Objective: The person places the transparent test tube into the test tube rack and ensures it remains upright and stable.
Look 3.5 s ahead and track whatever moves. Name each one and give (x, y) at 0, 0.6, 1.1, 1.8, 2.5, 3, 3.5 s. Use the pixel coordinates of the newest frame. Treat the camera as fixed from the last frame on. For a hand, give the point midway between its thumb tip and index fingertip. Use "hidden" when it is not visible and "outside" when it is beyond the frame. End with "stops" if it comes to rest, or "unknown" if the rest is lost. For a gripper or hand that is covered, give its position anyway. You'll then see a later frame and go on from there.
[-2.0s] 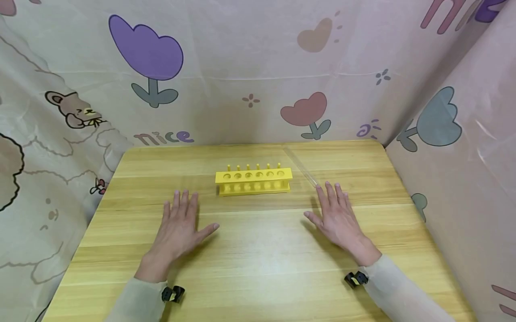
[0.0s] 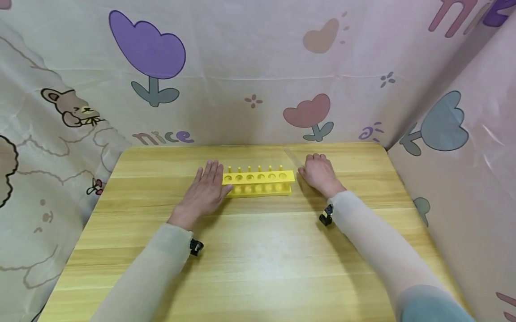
transparent test tube: (300, 165) (301, 166) (307, 157) (311, 158) (300, 153) (289, 162) (285, 168)
right hand: (302, 167) (300, 168) (302, 157) (304, 161) (292, 160) (282, 167) (279, 173)

